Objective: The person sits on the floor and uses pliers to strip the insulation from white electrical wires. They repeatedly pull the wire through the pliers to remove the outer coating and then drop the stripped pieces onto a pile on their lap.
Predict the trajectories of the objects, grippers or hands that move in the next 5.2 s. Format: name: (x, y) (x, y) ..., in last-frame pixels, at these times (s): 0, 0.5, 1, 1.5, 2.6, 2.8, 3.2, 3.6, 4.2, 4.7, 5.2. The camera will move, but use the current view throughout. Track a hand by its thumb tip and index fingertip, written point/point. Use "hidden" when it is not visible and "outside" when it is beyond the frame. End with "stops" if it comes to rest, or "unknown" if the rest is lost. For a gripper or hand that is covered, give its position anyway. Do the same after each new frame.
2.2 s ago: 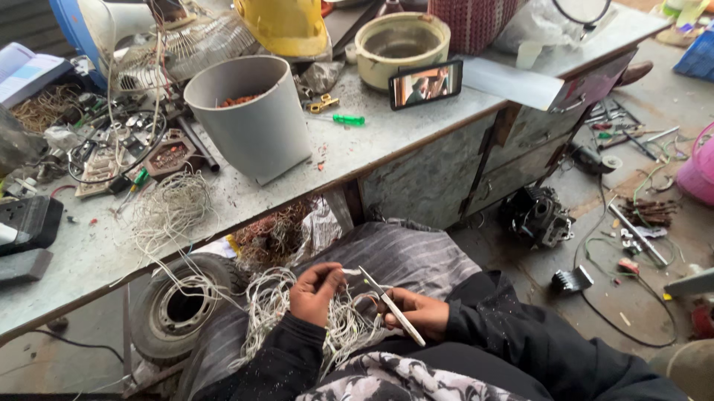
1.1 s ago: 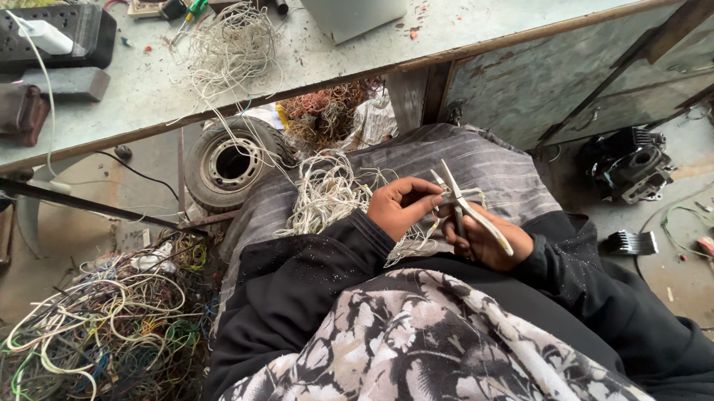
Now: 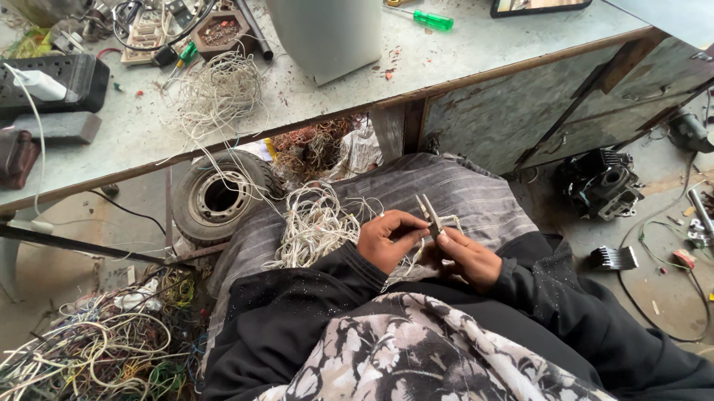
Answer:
metal long-nose pliers: (435, 226) (438, 226) (436, 229) (440, 227) (451, 220) (457, 208) (507, 183) (487, 191) (463, 210) (474, 201) (458, 209)
white electrical wire: (431, 225) (431, 226) (426, 223) (428, 224) (453, 216) (453, 216) (453, 216) (459, 210) (463, 222) (464, 237) (461, 230)
left hand: (424, 234)/(424, 226) (425, 231)/(424, 224) (419, 227)/(416, 222) (422, 230)/(419, 225) (332, 33)/(330, 29) (338, 6)/outside (443, 215)/(452, 200) (438, 222)/(438, 216) (439, 229)/(440, 222) (444, 243)/(440, 238) (444, 240)/(442, 230)
right hand: (445, 237)/(427, 241) (438, 241)/(435, 242) (443, 245)/(429, 238) (446, 238)/(438, 249) (459, 232)/(442, 237) (465, 223)/(450, 224) (508, 196)/(496, 196) (487, 207)/(480, 206) (457, 236)/(454, 228) (459, 232)/(471, 222) (452, 238)/(462, 230)

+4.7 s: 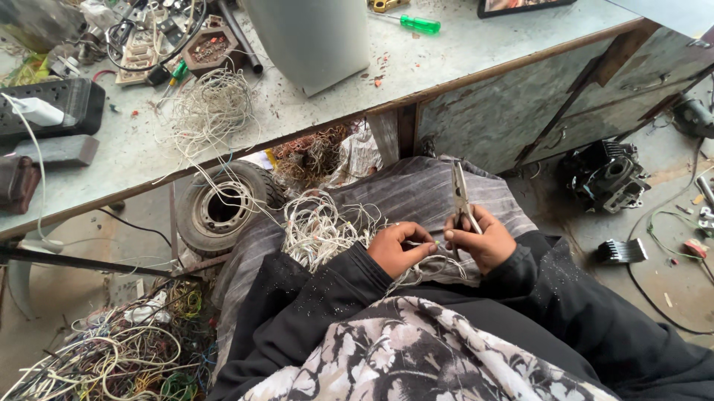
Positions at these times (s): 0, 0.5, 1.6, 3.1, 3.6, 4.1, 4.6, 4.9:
metal long-nose pliers: (463, 205) (448, 214) (457, 208) (423, 228) (425, 227) stops
white electrical wire: (435, 247) (433, 241) (431, 233) (376, 218) (392, 217) (399, 225) (394, 224) (391, 222)
left hand: (434, 249)/(430, 243) (432, 246)/(431, 236) (422, 235)/(426, 235) (398, 215)/(398, 210) (402, 218)/(404, 214) (407, 223)/(408, 217) stops
right hand: (449, 236)/(461, 226) (443, 242)/(453, 234) (447, 237)/(455, 228) (434, 248)/(419, 242) (437, 244)/(421, 240) (438, 242)/(425, 244) (444, 232)/(427, 247) (444, 234)/(432, 253)

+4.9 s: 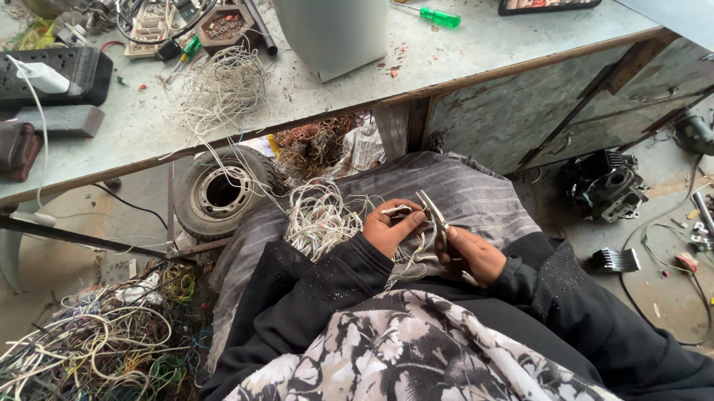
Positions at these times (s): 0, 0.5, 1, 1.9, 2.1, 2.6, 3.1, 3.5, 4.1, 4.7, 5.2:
white electrical wire: (418, 212) (408, 202) (411, 207) (425, 225) (425, 224) (418, 216) (424, 224) (423, 225) (424, 225) (414, 214) (406, 209)
left hand: (418, 216)/(419, 210) (401, 204)/(400, 200) (410, 211)/(409, 206) (431, 232)/(432, 225) (430, 231)/(432, 225) (421, 222)/(422, 217) (429, 230)/(429, 223) (430, 232)/(431, 226) (432, 232)/(433, 225) (416, 216)/(418, 211) (402, 206)/(404, 202)
right hand: (453, 230)/(440, 249) (450, 243)/(438, 225) (446, 254)/(434, 232) (448, 243)/(438, 228) (447, 242)/(435, 232) (445, 252)/(424, 233) (448, 249)/(432, 236) (447, 250)/(427, 239) (447, 244)/(435, 249) (445, 245)/(422, 236) (448, 244)/(425, 237)

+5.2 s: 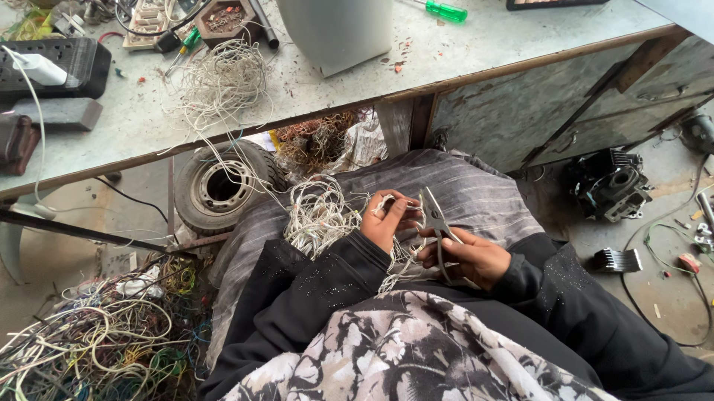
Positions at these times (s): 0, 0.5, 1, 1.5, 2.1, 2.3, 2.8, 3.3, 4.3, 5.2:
metal long-nose pliers: (437, 223) (436, 224) (444, 220) (458, 207) (467, 204) (469, 199) (474, 196) (483, 192) (439, 224) (440, 225)
white electrical wire: (405, 205) (408, 206) (410, 201) (431, 232) (435, 230) (441, 242) (443, 242) (442, 238) (424, 226) (428, 226)
left hand: (400, 201)/(403, 198) (411, 208)/(410, 202) (404, 201)/(408, 198) (433, 238)/(436, 233) (433, 230)/(431, 231) (438, 242)/(440, 240) (441, 247)/(438, 248) (441, 246)/(441, 243) (422, 218)/(429, 224) (426, 224)/(429, 234)
right hand: (447, 240)/(423, 233) (446, 242)/(423, 232) (449, 237)/(428, 225) (449, 236)/(444, 220) (453, 233)/(452, 216) (455, 232)/(452, 214) (455, 231)/(455, 211) (461, 225)/(463, 204) (446, 244)/(432, 226) (445, 244)/(433, 239)

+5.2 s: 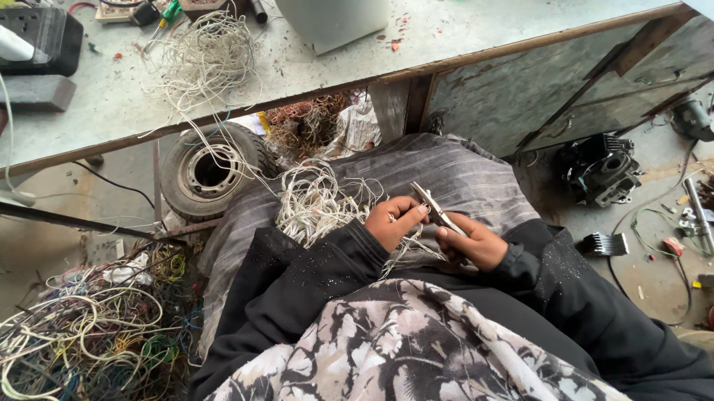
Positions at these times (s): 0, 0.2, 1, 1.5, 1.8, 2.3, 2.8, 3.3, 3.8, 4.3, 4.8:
metal long-nose pliers: (436, 212) (439, 211) (437, 215) (439, 212) (443, 213) (438, 218) (453, 207) (481, 186) (532, 167) (477, 183) (469, 195)
white electrical wire: (425, 213) (428, 212) (421, 217) (421, 219) (424, 218) (418, 222) (415, 156) (412, 82) (424, 200) (430, 210) (432, 200)
left hand: (423, 211)/(426, 221) (425, 211)/(428, 221) (423, 205)/(426, 204) (419, 213)/(435, 204) (421, 208)/(433, 203) (420, 210)/(425, 208) outside (358, 19)/(357, 15) (433, 196)/(440, 177) (433, 215)/(432, 210) (428, 206)/(431, 202)
right hand: (442, 231)/(429, 226) (443, 227)/(436, 236) (440, 233)/(429, 235) (451, 225)/(424, 227) (454, 228)/(427, 226) (451, 234)/(425, 236) (461, 224)/(431, 220) (488, 197)/(462, 194) (527, 175)/(509, 166) (475, 203)/(462, 192) (457, 221)/(454, 203)

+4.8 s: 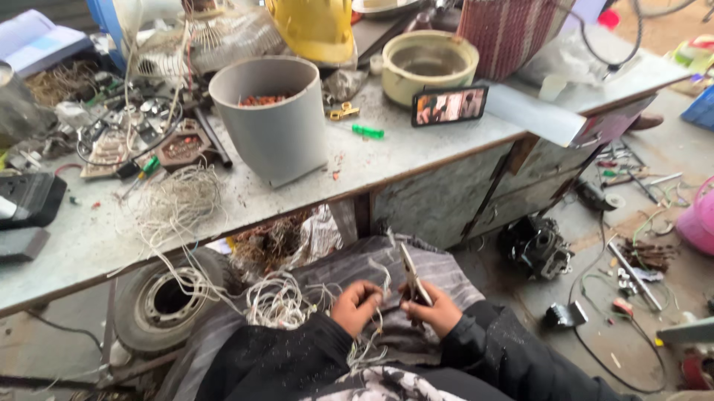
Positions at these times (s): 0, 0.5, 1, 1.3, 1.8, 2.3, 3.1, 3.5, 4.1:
metal long-nose pliers: (412, 280) (406, 288) (404, 290) (414, 285) (406, 285) (415, 273) (404, 279) (393, 296) (395, 297)
white electrical wire: (382, 290) (387, 294) (385, 290) (390, 298) (388, 309) (395, 303) (376, 288) (369, 288) (365, 284)
left hand: (378, 296)/(381, 291) (391, 313)/(394, 307) (387, 307)/(391, 306) (379, 302)/(381, 303) (389, 312)/(393, 292) (389, 305)/(388, 304) (368, 288)/(374, 287) (363, 286)/(369, 287) (353, 280)/(358, 283)
right hand: (406, 306)/(402, 289) (399, 314)/(397, 302) (399, 317)/(400, 307) (404, 307)/(405, 302) (400, 311)/(400, 303) (407, 297)/(405, 292) (408, 297)/(395, 284) (400, 315)/(393, 298) (400, 313)/(394, 297)

